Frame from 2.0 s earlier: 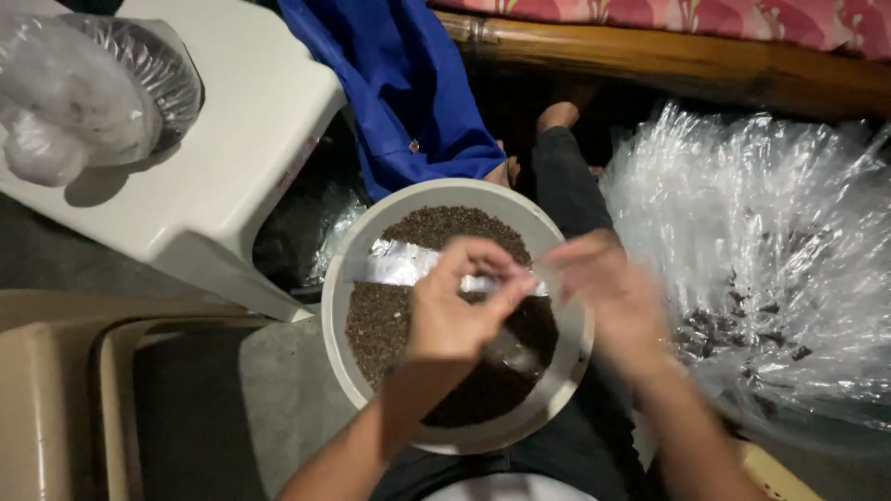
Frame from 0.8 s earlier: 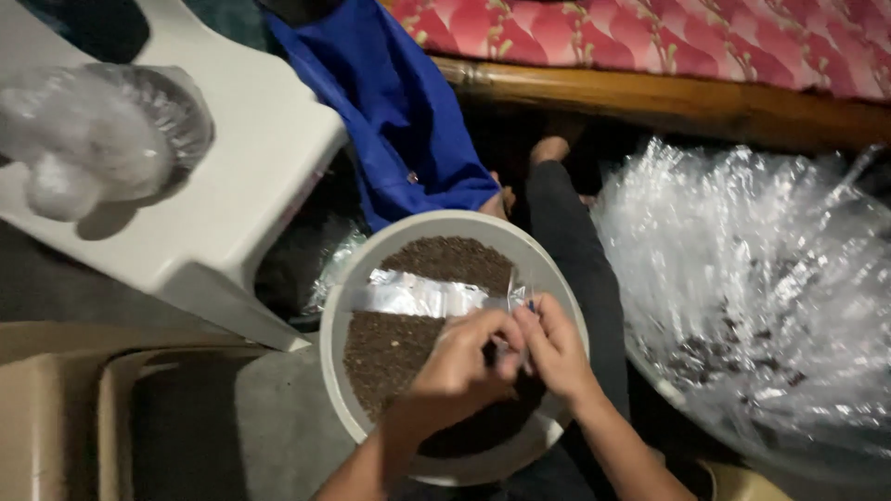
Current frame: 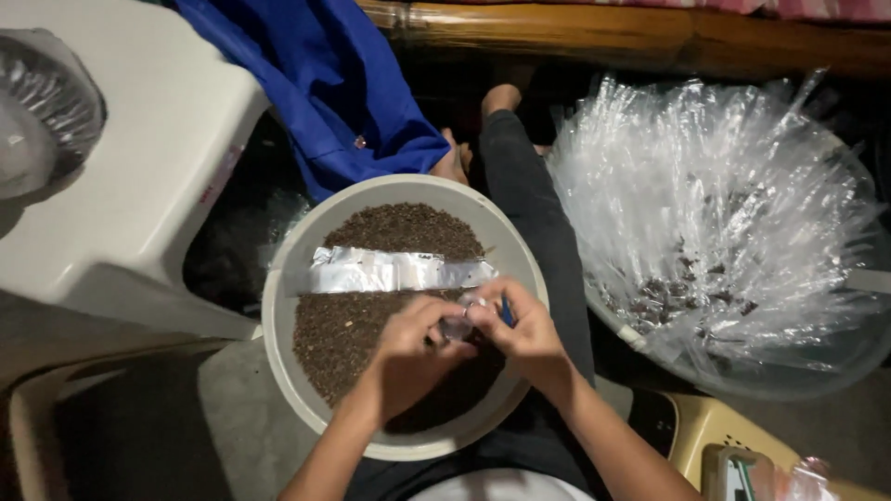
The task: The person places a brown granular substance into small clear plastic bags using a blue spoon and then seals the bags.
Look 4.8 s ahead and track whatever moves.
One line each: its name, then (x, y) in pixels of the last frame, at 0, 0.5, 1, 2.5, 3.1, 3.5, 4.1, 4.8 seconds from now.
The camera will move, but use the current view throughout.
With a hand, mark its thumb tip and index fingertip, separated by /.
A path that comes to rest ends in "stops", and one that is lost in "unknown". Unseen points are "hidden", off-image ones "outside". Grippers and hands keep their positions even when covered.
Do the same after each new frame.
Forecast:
blue plastic spoon: (504, 315) (546, 301) (580, 290) hidden hidden (493, 288) hidden hidden
small clear plastic bag: (459, 323) (616, 280) hidden hidden hidden hidden hidden hidden
small clear plastic bag: hidden hidden (470, 274) (463, 302) (426, 326) (463, 286) (458, 331) (678, 264)
left hand: (469, 347)/(469, 318) (428, 203)/(423, 176) (477, 275)/(476, 272) (503, 322)/(489, 280) (427, 281)/(437, 275) (438, 292)/(456, 292) (477, 327)/(488, 322) (478, 284)/(483, 273)
right hand: (475, 317)/(476, 305) (585, 288)/(581, 293) (610, 261)/(583, 268) (473, 291)/(469, 280) (464, 372)/(429, 368) (471, 289)/(481, 284) (478, 309)/(470, 298) (703, 271)/(680, 275)

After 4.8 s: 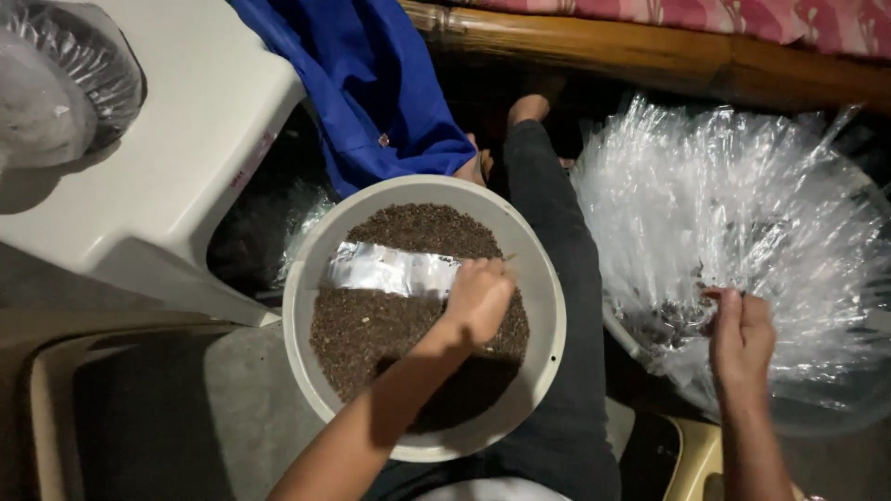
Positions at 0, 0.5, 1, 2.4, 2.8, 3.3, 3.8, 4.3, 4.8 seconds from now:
blue plastic spoon: hidden (501, 275) hidden (645, 231) (612, 257) (563, 299) (522, 334) (532, 316) (524, 316)
small clear plastic bag: (452, 276) (462, 303) (456, 314) (512, 274) (533, 267) (499, 312) (480, 333) (486, 322) (495, 335)
left hand: (500, 288)/(506, 279) (496, 270)/(495, 259) (493, 312)/(504, 300) (452, 299)/(460, 310) (471, 296)/(480, 305) (496, 322)/(508, 327) (486, 322)/(482, 317) (493, 325)/(495, 315) (489, 299)/(487, 300)
right hand: (730, 295)/(706, 297) (481, 279)/(472, 262) (483, 320)/(475, 316) (626, 243)/(623, 234) (571, 251)/(577, 261) (518, 289)/(508, 299) (507, 324)/(508, 332) (502, 314)/(501, 300) (501, 311)/(493, 312)

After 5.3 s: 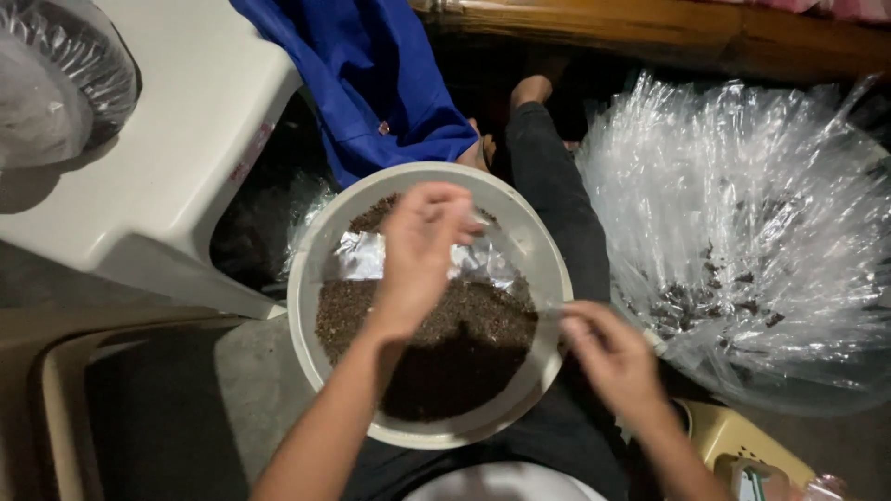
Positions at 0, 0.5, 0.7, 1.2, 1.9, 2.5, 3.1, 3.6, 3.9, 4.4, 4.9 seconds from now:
blue plastic spoon: (538, 308) (546, 311) (550, 313) (475, 306) (508, 286) (554, 258) (606, 245) (527, 278) (498, 308) (519, 335) hidden
small clear plastic bag: (536, 299) (706, 277) hidden hidden hidden hidden hidden hidden hidden hidden hidden
small clear plastic bag: hidden (443, 291) (472, 272) (427, 275) (443, 301) (497, 345) (523, 274) (493, 296) (464, 306) (472, 344) (645, 276)
left hand: (460, 207)/(463, 189) (510, 306)/(508, 310) (503, 284)/(500, 283) (432, 276)/(442, 253) (454, 332)/(411, 307) (506, 325)/(491, 302) (495, 307)/(502, 303) (489, 313)/(494, 314) (467, 292)/(468, 292) (472, 336)/(476, 330) (446, 304)/(426, 318)
right hand: (572, 331)/(568, 311) (719, 290)/(702, 292) (582, 289)/(563, 275) (473, 298)/(471, 298) (484, 292)/(480, 281) (562, 256)/(541, 261) (563, 248)/(565, 253) (513, 278)/(500, 267) (478, 303)/(480, 309) (487, 335)/(481, 312) (658, 306)/(659, 298)

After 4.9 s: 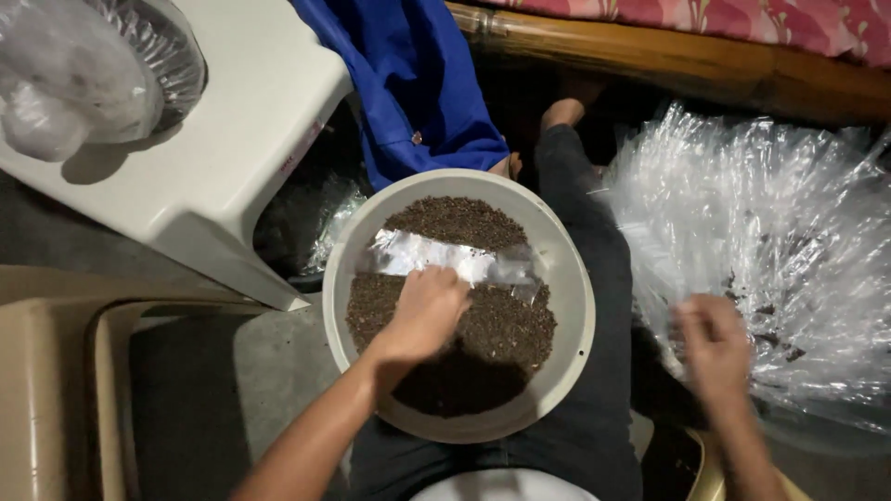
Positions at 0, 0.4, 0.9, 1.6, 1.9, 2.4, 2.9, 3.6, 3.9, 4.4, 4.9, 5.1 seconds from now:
blue plastic spoon: hidden hidden hidden (590, 304) (606, 304) (525, 298) (485, 327) (578, 269) (640, 231) (562, 269) (571, 287) (562, 307)
small clear plastic bag: (452, 278) (474, 279) (411, 290) stops
small clear plastic bag: hidden hidden (463, 261) (469, 261) (487, 261) (476, 292) (452, 300) (509, 271) (560, 270) (527, 289) (522, 296) (508, 321)
left hand: (472, 298)/(452, 310) (432, 300)/(435, 295) (525, 273)/(528, 267) (531, 274)/(538, 268) (532, 270)/(529, 267) (527, 283)/(532, 272) (476, 290)/(443, 270) (528, 258)/(507, 232) (537, 301)/(535, 296) (509, 299)/(531, 290) (515, 307)/(512, 288) (512, 303)/(514, 300)
right hand: (680, 315)/(681, 308) (715, 281)/(741, 268) (629, 286)/(633, 269) (606, 286)/(586, 293) (624, 286)/(603, 289) (513, 297)/(506, 265) (489, 307)/(488, 318) (481, 333)/(473, 318) (605, 244)/(593, 241) (545, 275)/(534, 273) (540, 300)/(533, 305) (536, 312)/(523, 323)

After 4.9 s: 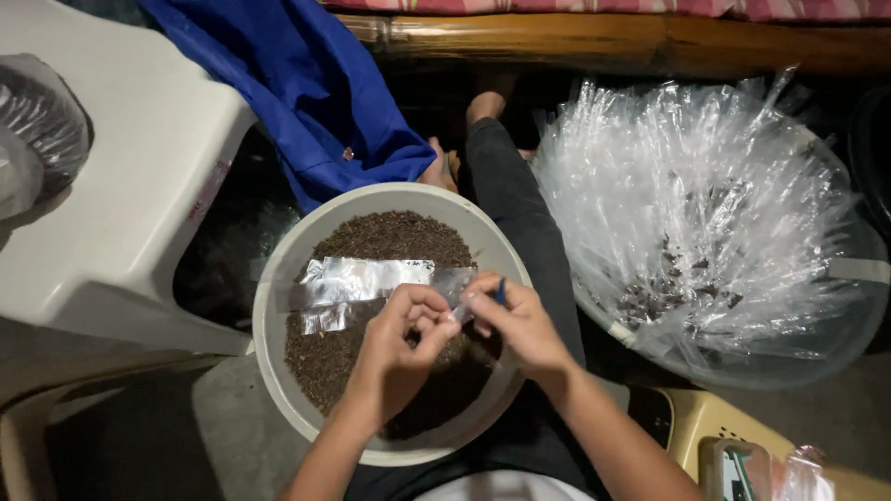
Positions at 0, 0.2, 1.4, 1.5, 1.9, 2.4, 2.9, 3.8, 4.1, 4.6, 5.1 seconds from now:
blue plastic spoon: (498, 292) (491, 315) (502, 279) (481, 301) (450, 310) (426, 329) (483, 277) (473, 282) (471, 284) (451, 305) (458, 301)
small clear plastic bag: (348, 317) (348, 317) (455, 291) (443, 296) (417, 309) (364, 358) (430, 371) (374, 352) (425, 376) (424, 329) (428, 306)
small clear plastic bag: (454, 309) (443, 336) hidden hidden hidden hidden hidden hidden hidden hidden hidden
left hand: (446, 322)/(439, 304) (445, 318)/(445, 315) (462, 274)/(463, 270) (448, 280)/(447, 275) (429, 296)/(431, 288) (366, 334)/(306, 317) (445, 352)/(430, 326) (388, 325)/(347, 311) (436, 366)/(419, 346) (443, 302)/(428, 283) (426, 298)/(420, 280)
right hand: (471, 310)/(465, 316) (466, 325)/(456, 337) (494, 272)/(474, 283) (471, 274)/(459, 307) (441, 303)/(421, 297) (422, 328)/(423, 336) (491, 270)/(473, 284) (432, 321)/(428, 329) (469, 263)/(460, 282) (430, 318)/(430, 313) (433, 305)/(436, 310)

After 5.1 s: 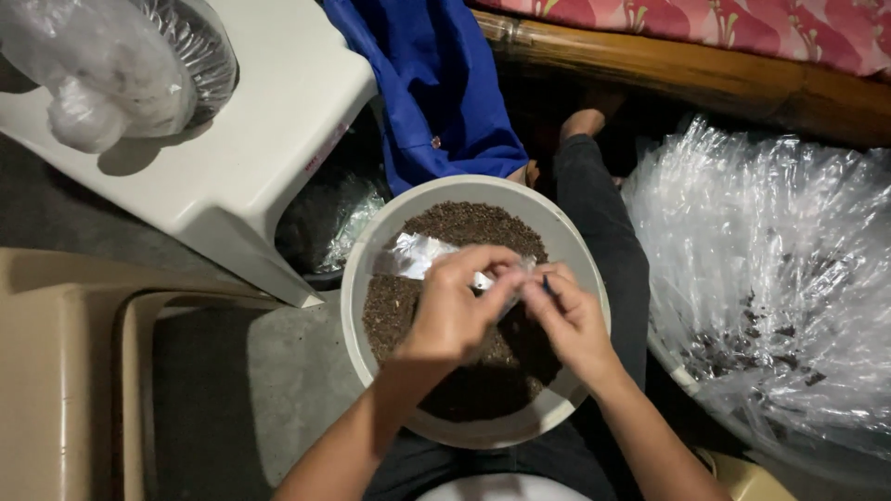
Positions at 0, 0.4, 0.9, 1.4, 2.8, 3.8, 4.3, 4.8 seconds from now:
blue plastic spoon: (547, 291) (526, 300) (530, 299) hidden (665, 243) (559, 311) hidden hidden
small clear plastic bag: (515, 289) (511, 298) (505, 299) (503, 296) (568, 261) (518, 317) (510, 235) (720, 281)
left hand: (524, 279)/(523, 260) (528, 279)/(522, 273) (527, 276)/(521, 268) (533, 291)/(496, 266) (521, 262)/(525, 271) (519, 304)/(520, 289) (465, 135)/(466, 138) (526, 279)/(537, 279)
right hand: (522, 289)/(522, 294) (521, 297)/(511, 274) (509, 296)/(505, 286) (509, 303)/(498, 309) (623, 236)/(618, 246) (538, 304)/(537, 321) (556, 313)/(555, 309) (727, 292)/(703, 295)

